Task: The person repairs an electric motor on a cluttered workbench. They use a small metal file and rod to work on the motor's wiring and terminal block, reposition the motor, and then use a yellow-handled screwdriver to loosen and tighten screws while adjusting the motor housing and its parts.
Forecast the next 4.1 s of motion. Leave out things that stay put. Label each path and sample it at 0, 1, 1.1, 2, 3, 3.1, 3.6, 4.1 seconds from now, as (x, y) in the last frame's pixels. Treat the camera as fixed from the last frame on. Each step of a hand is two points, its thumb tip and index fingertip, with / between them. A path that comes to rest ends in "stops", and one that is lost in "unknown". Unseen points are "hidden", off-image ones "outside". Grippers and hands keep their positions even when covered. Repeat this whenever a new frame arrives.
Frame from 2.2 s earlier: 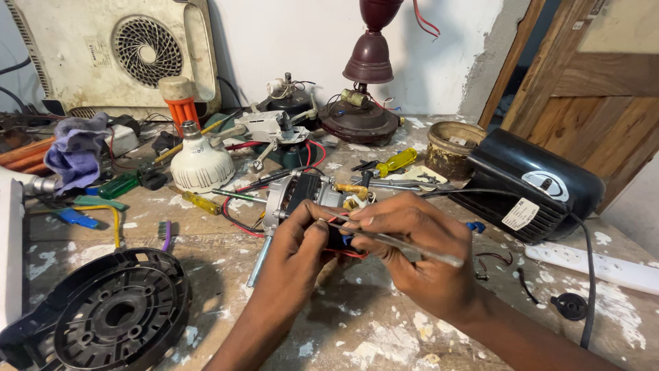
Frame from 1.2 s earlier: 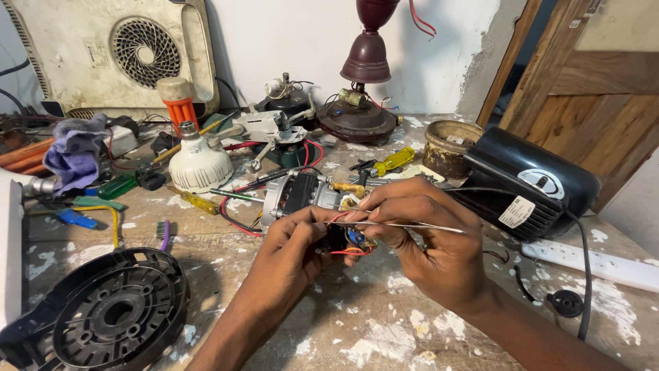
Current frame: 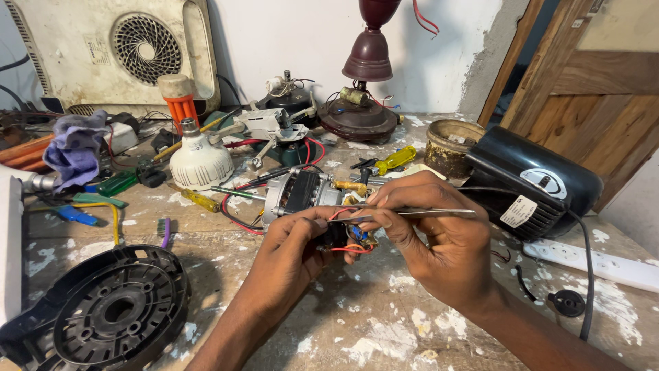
metal tweezers: (407, 213) (411, 209) (411, 209) (411, 201) (428, 193) (425, 193) (439, 182) (402, 247)
left hand: (315, 221)/(349, 221) (313, 218)/(350, 217) (314, 218)/(350, 218) (316, 214)/(349, 217) (317, 216)/(348, 210) (318, 214)/(350, 210) (316, 214)/(342, 191) (315, 212)/(335, 187)
right hand: (381, 213)/(382, 203) (389, 208)/(385, 197) (388, 209)/(384, 198) (390, 202)/(387, 192) (406, 195)/(405, 183) (405, 195)/(404, 183) (423, 180)/(418, 172) (395, 214)/(369, 198)

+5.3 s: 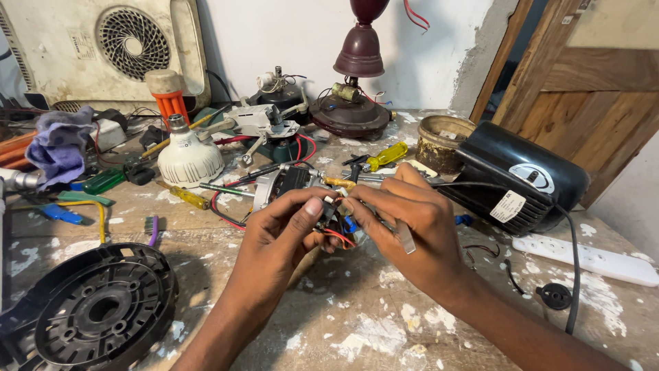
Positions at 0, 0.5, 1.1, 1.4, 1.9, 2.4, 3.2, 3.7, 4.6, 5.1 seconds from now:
metal tweezers: (396, 229) (417, 220) (414, 211) (413, 209) (416, 214) (411, 209) (397, 226) (393, 237) (395, 241) (399, 228)
black terminal block with wires: (328, 213) (332, 214) (332, 216) (334, 217) (335, 219) (336, 220) (336, 223) (336, 223) (338, 230) (337, 232)
left hand: (315, 205)/(335, 199) (325, 210)/(338, 200) (326, 212)/(338, 201) (327, 215)/(338, 201) (327, 217)/(338, 202) (332, 225)/(339, 205) (337, 228)/(342, 206) (335, 229)/(342, 208) (336, 222)/(333, 219) (335, 219)/(337, 207)
right hand: (353, 206)/(355, 193) (351, 207)/(354, 197) (352, 216)/(355, 199) (352, 212)/(355, 200) (351, 218)/(352, 207) (351, 218)/(360, 218) (350, 220)/(362, 218) (347, 224)/(357, 222) (348, 223)/(352, 207) (349, 218)/(350, 201)

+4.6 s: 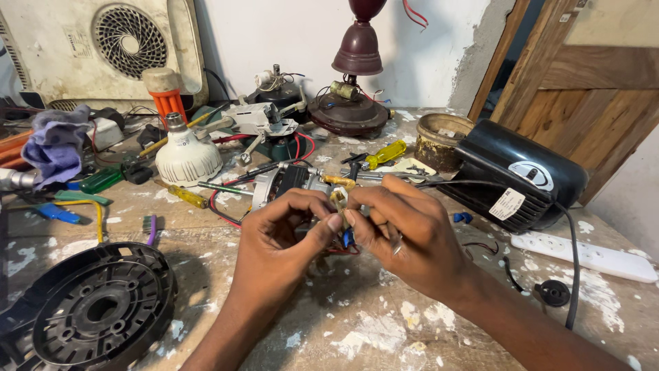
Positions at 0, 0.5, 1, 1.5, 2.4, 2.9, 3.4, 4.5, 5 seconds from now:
metal tweezers: (394, 239) (398, 226) (380, 253) (357, 253) (387, 217) (385, 218) (385, 208) (378, 220) (387, 211)
black terminal block with wires: (338, 229) (337, 230) (332, 229) (332, 230) (339, 231) (340, 228) (330, 222) (337, 220) (331, 209)
left hand: (336, 221)/(332, 218) (334, 218)/(337, 205) (329, 215)/(336, 215) (332, 212)/(338, 208) (336, 217)/(338, 215) (335, 215)/(341, 207) (342, 224)/(339, 206) (325, 213)/(334, 196) (334, 225)/(331, 200)
right hand: (348, 222)/(352, 206) (348, 217)/(350, 200) (342, 229)/(338, 210) (360, 234)/(351, 216) (347, 219)/(349, 210) (350, 214)/(352, 206) (354, 214)/(359, 213) (355, 211)/(358, 199) (359, 204)/(364, 195)

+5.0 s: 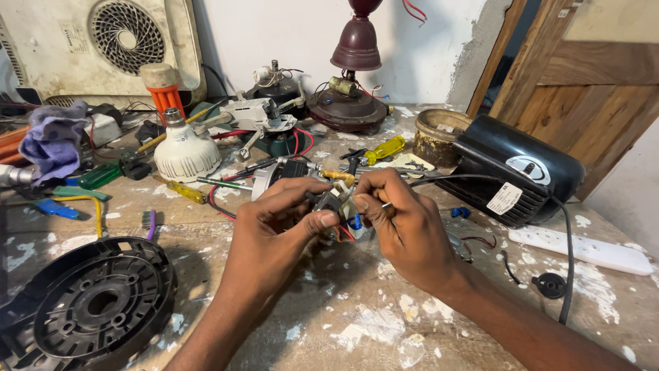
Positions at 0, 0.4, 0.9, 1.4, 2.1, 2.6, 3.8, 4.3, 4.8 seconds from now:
metal tweezers: (386, 206) (378, 210) (376, 206) (367, 207) (367, 211) (373, 208) (383, 199) (385, 203) (386, 204)
left hand: (333, 220)/(330, 196) (333, 224)/(330, 191) (336, 226)/(334, 193) (340, 232)/(334, 193) (342, 231)/(336, 193) (345, 230)/(341, 193) (342, 222)/(338, 189) (339, 217)/(337, 186) (340, 216)/(337, 190)
right hand: (358, 199)/(363, 190) (355, 204)/(362, 192) (354, 205)/(360, 194) (355, 208)/(358, 200) (354, 210)/(360, 201) (356, 210)/(357, 202) (355, 203)/(356, 201) (356, 203)/(353, 201) (357, 200)/(355, 192)

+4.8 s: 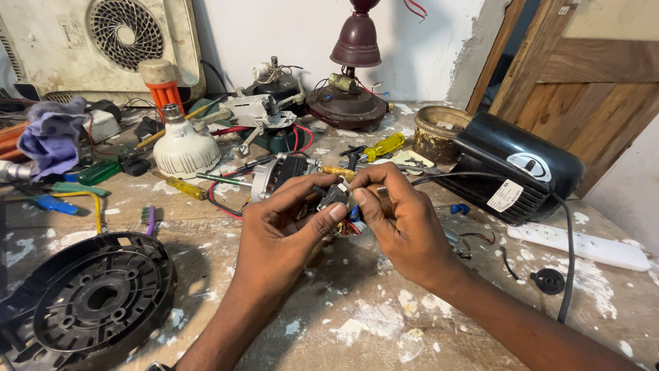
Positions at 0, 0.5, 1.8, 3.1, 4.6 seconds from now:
metal tweezers: (385, 201) (386, 205) (401, 182) (438, 155) (430, 177)
right hand: (357, 197)/(355, 188) (355, 199)/(358, 194) (371, 188)/(360, 186) (412, 156)/(409, 147) (405, 173)/(416, 167)

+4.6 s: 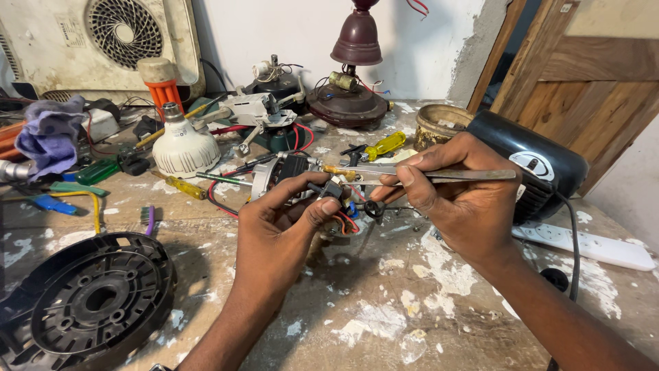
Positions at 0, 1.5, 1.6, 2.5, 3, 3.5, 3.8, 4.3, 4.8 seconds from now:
metal tweezers: (432, 176) (408, 203) (408, 206) (401, 222) (399, 213) (381, 251) (417, 217) (396, 224) (402, 227)
black terminal block with wires: (332, 192) (330, 192) (330, 194) (333, 195) (332, 189) (326, 184) (338, 196) (338, 199) (344, 208)
left hand: (334, 205)/(328, 179) (323, 196)/(325, 168) (322, 199)/(327, 171) (331, 207)/(334, 178) (328, 199)/(329, 169) (326, 192)/(330, 168) (341, 207)/(344, 179) (342, 216)/(337, 176) (349, 226)/(351, 199)
right hand: (407, 172)/(418, 167) (382, 206)/(394, 195) (384, 207)/(395, 194) (385, 220)/(383, 210) (378, 211)/(382, 199) (385, 315)/(397, 284) (381, 186)/(377, 171) (358, 205)/(362, 195) (373, 210)/(364, 199)

